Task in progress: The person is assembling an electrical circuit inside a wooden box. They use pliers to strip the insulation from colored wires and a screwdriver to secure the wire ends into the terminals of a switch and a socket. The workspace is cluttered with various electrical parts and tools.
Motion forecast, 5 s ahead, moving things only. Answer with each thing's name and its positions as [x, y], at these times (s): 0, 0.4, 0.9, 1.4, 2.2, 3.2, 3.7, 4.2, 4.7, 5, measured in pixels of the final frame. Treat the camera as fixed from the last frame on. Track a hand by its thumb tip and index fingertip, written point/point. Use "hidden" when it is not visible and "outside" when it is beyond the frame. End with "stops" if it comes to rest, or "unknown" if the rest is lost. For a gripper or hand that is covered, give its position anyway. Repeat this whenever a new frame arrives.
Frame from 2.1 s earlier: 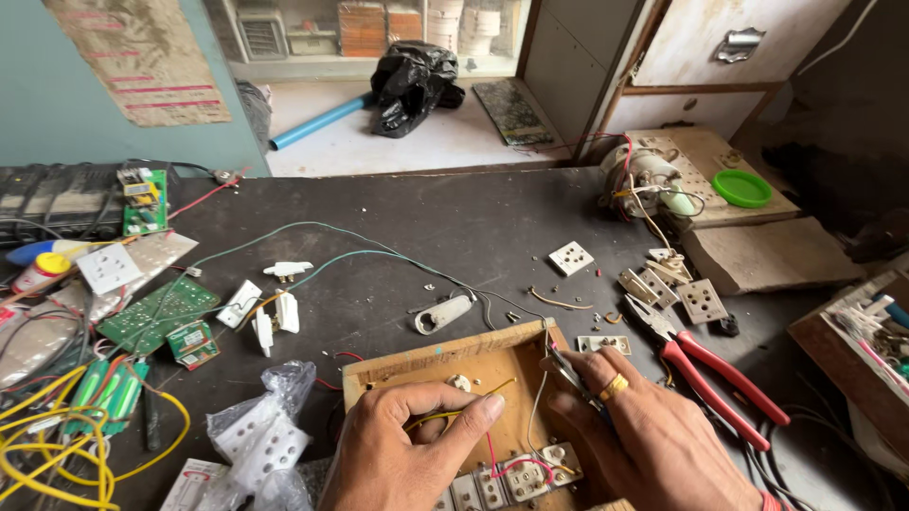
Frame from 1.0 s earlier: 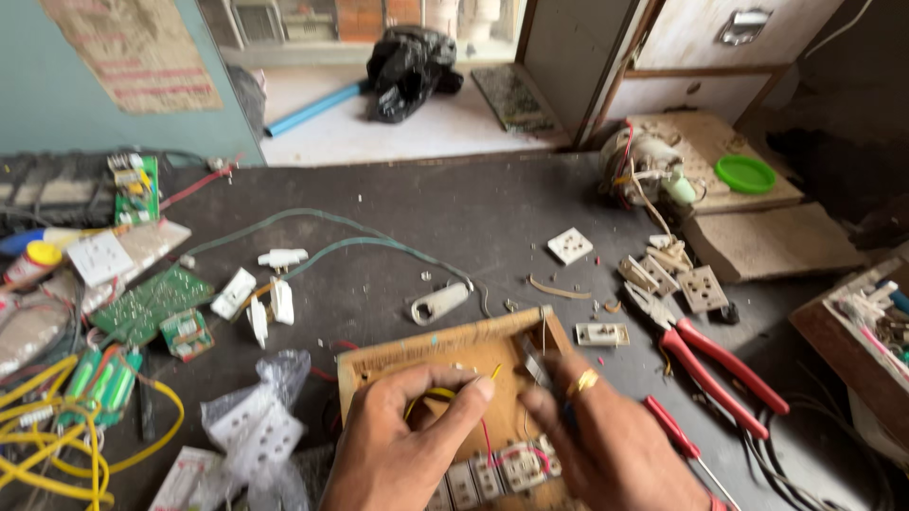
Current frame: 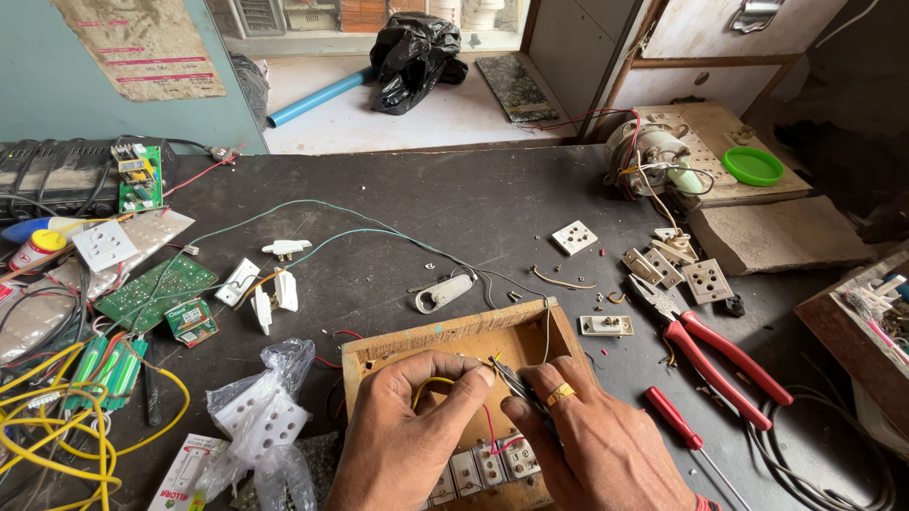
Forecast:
yellow wire: [440, 380] [457, 380] [502, 385] [498, 376] [483, 399] [490, 410] [484, 393] [500, 439] [502, 430] [488, 440]
blue-handled wire stripper: [525, 396] [539, 387] [567, 353] [563, 353] [546, 368] [661, 310] [663, 334] [667, 365] stops
left hand: [486, 373]/[484, 393] [506, 359]/[496, 369] [535, 362]/[528, 348] [530, 355]/[519, 355] [516, 351]/[527, 367] [528, 384]/[527, 380] [517, 385]/[507, 385] [533, 439]/[524, 430] [534, 419]/[523, 421] [542, 414]/[526, 416]
right hand: [513, 415]/[528, 383] [529, 395]/[540, 395] [558, 361]/[562, 359] [552, 362]/[561, 360] [545, 388]/[546, 358] [673, 323]/[667, 328] [581, 385]/[561, 344] [563, 442]/[553, 425] [562, 422]/[555, 405] [567, 422]/[561, 399]

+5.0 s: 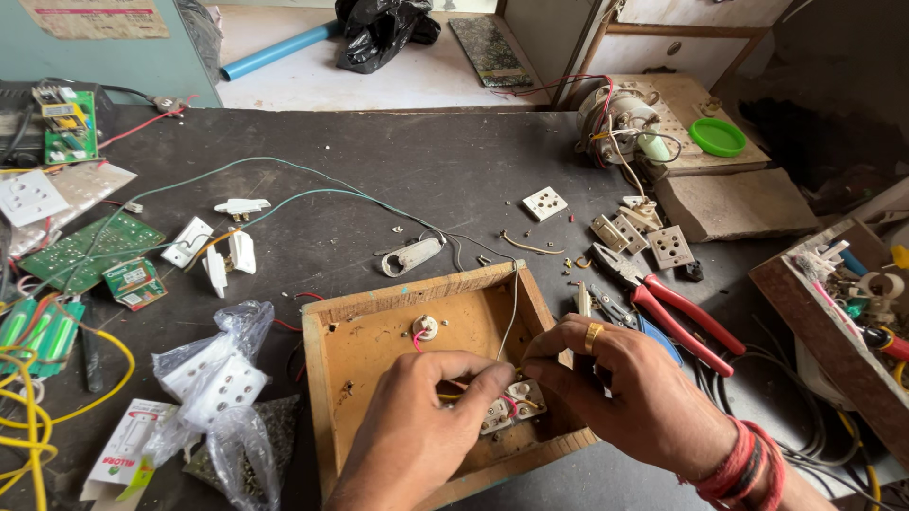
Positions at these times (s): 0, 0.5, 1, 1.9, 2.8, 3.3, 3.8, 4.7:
yellow wire: [454, 396] [481, 374] [456, 373] [458, 373] [456, 364] [477, 408] [479, 404] [492, 401]
left hand: [509, 370]/[493, 373] [509, 378]/[504, 366] [488, 371]/[482, 367] [502, 365]/[499, 356] [498, 354]/[493, 353] [497, 425]/[494, 415] [499, 413]/[493, 417] [508, 409]/[496, 401]
right hand: [533, 377]/[528, 355] [536, 368]/[526, 386] [533, 378]/[518, 343] [527, 369]/[534, 348] [526, 359]/[526, 352] [550, 418]/[527, 406] [539, 396]/[523, 377] [654, 322]/[644, 281]

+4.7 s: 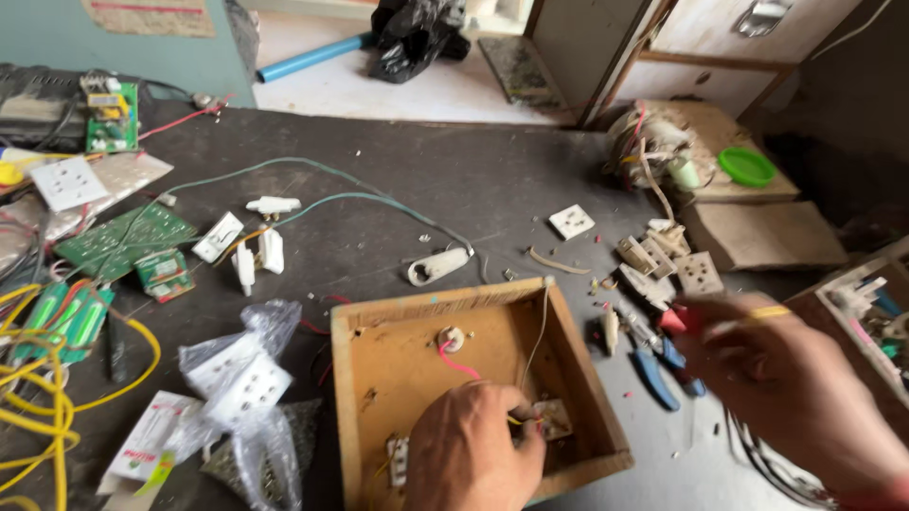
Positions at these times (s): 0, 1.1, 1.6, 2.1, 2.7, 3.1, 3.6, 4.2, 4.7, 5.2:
yellow wire: [514, 420] [379, 476] [379, 489] [379, 488] [379, 493] [377, 493] [376, 493] [510, 431] [494, 429] [540, 416]
red-handled screwdriver: [679, 324] [600, 409] [593, 408] [591, 417] [591, 418] [590, 418] [591, 412] [620, 450] hidden hidden
left hand: [530, 430]/[518, 421] [533, 447]/[508, 444] [528, 449]/[507, 453] [523, 441]/[512, 446] [529, 453]/[512, 449] [528, 449]/[510, 452] [522, 443]/[511, 448] [540, 443]/[527, 441] [550, 428]/[520, 425] [518, 420]/[525, 409]
right hand: [684, 354]/[674, 312] [593, 422]/[625, 373] [594, 422]/[612, 370] [608, 425]/[610, 387] [618, 420]/[612, 388] [605, 432]/[612, 393] [618, 412]/[615, 376] [574, 463]/[554, 413] [574, 436]/[562, 434] [602, 400]/[587, 428]

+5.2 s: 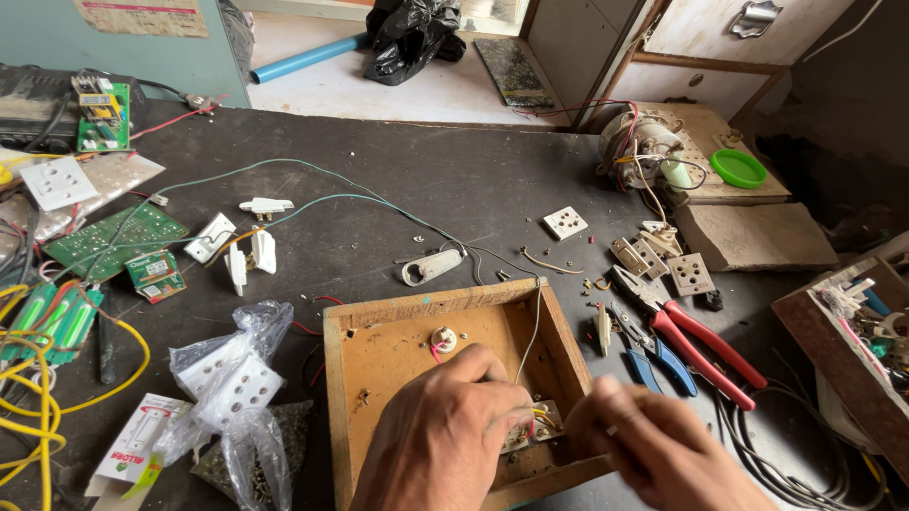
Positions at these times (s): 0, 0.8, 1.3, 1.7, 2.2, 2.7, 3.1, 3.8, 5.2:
yellow wire: [537, 414] outside outside outside hidden hidden hidden hidden hidden
red-handled screwdriver: hidden [615, 425] [608, 422] [606, 422] [618, 419] [618, 414] [607, 422] [606, 421] [702, 329]
left hand: [515, 418]/[521, 407] [509, 436]/[511, 432] [508, 425]/[505, 425] [501, 424]/[509, 422] [516, 425]/[501, 409] [527, 442]/[513, 437] [528, 456]/[519, 438] [529, 450]/[520, 434] [523, 448]/[516, 435]
right hand: [600, 398]/[585, 426] [569, 443]/[554, 422] [563, 445]/[546, 429] [558, 442]/[543, 424] [553, 440]/[542, 418] [562, 421]/[553, 411] [559, 441]/[542, 422] [562, 439]/[542, 421] [699, 322]/[710, 284]

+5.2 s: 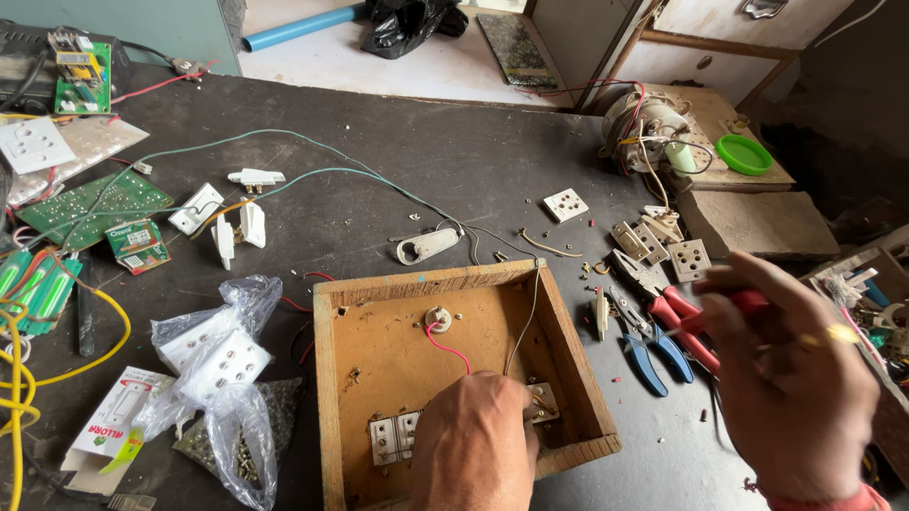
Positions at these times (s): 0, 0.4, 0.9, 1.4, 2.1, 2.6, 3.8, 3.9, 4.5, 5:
red-handled screwdriver: [710, 315] [692, 339] [609, 384] [607, 389] [595, 403] stops
left hand: [519, 433]/[511, 420] [503, 413]/[507, 406] [507, 413]/[511, 414] [520, 419]/[513, 421] [524, 424]/[513, 437] [524, 421]/[511, 437] [523, 417]/[519, 440] [521, 421]/[518, 446] [528, 409]/[522, 438] [528, 428]/[519, 430]
right hand: [707, 308]/[721, 268] [679, 348]/[723, 285] [612, 403]/[624, 329] [616, 407]/[621, 329] [590, 422]/[593, 344] [638, 393]/[625, 335] [603, 411]/[605, 345] [600, 415]/[611, 343] [593, 409]/[600, 352] [600, 412]/[609, 341]

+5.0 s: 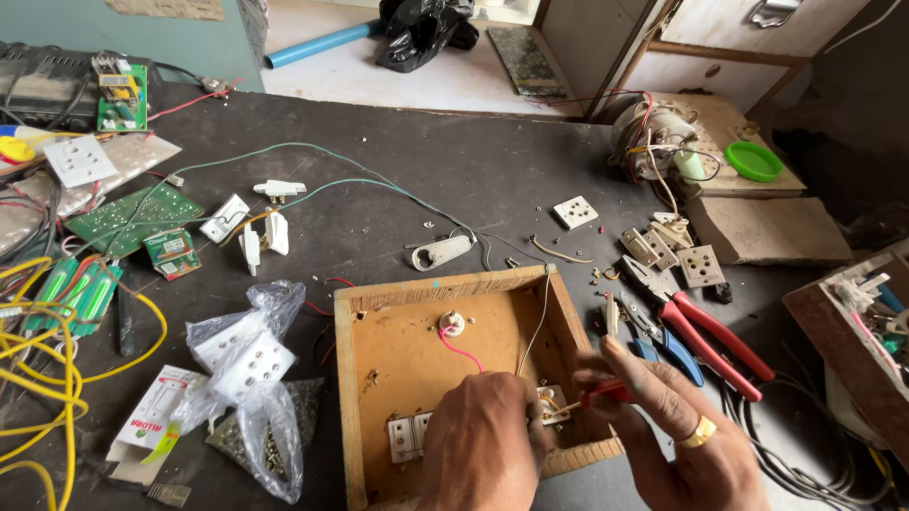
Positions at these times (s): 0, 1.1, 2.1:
yellow wire: hidden [522, 419] [499, 414]
red-handled screwdriver: [596, 396] [644, 400] [654, 421]
left hand: [534, 425]/[526, 427] [495, 424]/[482, 431] [457, 405]/[449, 404]
right hand: [602, 408]/[608, 341] [619, 396]/[615, 355] [634, 368]/[650, 339]

